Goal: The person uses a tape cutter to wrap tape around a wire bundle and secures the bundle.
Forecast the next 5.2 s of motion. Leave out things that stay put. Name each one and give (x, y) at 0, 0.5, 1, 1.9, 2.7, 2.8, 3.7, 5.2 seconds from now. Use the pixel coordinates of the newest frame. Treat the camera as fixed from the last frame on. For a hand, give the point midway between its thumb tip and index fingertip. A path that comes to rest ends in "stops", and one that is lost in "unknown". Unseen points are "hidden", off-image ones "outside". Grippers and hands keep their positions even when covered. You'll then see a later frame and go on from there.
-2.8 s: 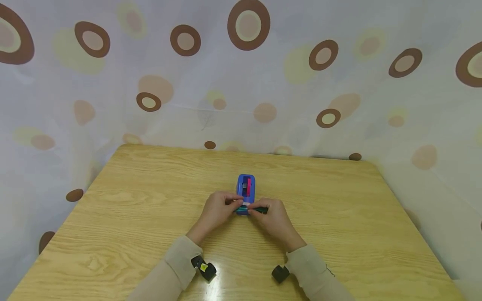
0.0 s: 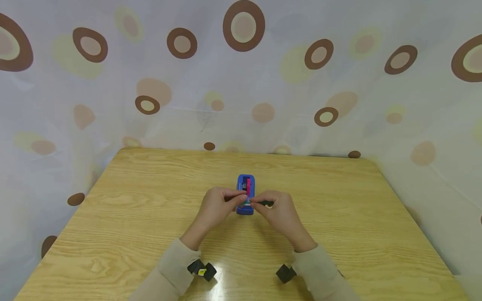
left hand: (252, 194) (255, 197) (256, 197) (257, 198) (257, 202) stops

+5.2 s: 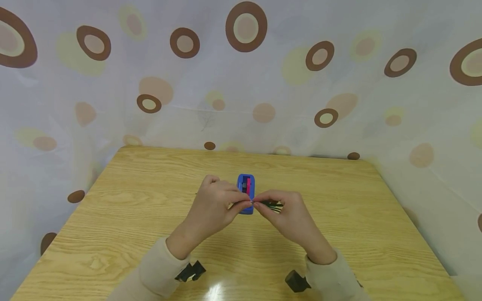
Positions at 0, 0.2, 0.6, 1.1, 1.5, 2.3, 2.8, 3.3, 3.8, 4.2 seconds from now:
right hand: (258, 202) (257, 202) (258, 203) (259, 205) (258, 206) (257, 206) (258, 207) (259, 209) (258, 211) (258, 213)

